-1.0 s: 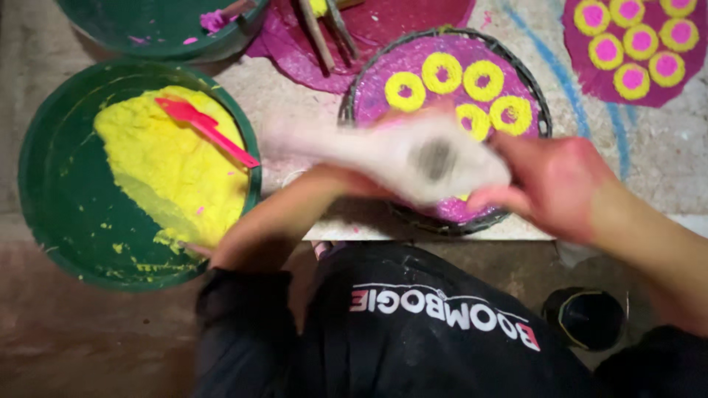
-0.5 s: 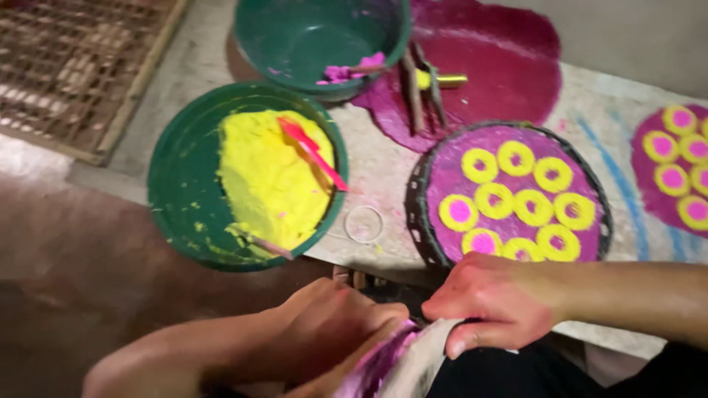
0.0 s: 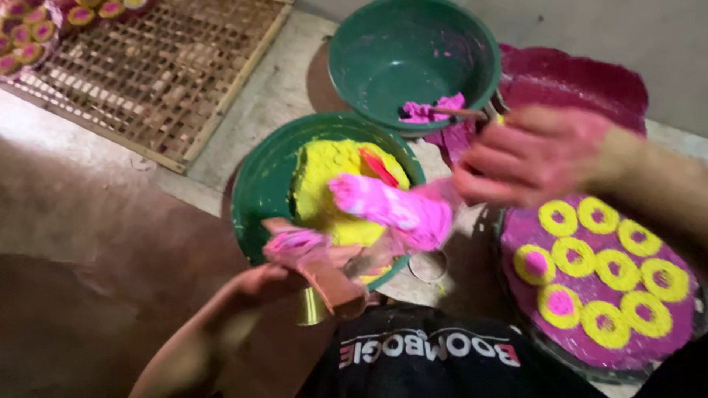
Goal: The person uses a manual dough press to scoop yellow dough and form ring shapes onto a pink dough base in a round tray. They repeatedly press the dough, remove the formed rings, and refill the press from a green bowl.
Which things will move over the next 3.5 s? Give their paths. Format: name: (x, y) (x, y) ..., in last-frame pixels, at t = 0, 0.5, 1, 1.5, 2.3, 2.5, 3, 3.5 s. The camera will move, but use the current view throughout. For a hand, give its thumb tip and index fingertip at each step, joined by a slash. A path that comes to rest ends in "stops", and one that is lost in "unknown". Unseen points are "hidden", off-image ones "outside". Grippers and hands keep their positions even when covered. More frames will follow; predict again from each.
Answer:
wooden dough press with pink residue: (348, 249) (316, 77) (343, 75) (344, 73) (367, 145) (358, 166) (364, 188) (362, 188)
wooden dough spatula: (456, 112) (421, 112) (441, 100) (450, 95) (475, 82) (458, 153) (457, 165) (463, 193)
lump of pink dough: (431, 108) (431, 108) (415, 112) (416, 112) (378, 135) (360, 163) (365, 186) (364, 185)
left hand: (355, 290)/(371, 283) (337, 95)/(336, 88) (363, 84)/(351, 73) (366, 75)/(350, 60) (377, 151)/(374, 127) (372, 160)/(368, 141) (385, 202)/(379, 181) (377, 195)/(370, 163)
right hand: (458, 174)/(458, 161) (432, 117)/(435, 116) (453, 107)/(454, 112) (436, 129)/(426, 124) (445, 116)/(428, 106) (404, 173)/(373, 158) (423, 197)/(391, 181) (413, 205)/(398, 185)

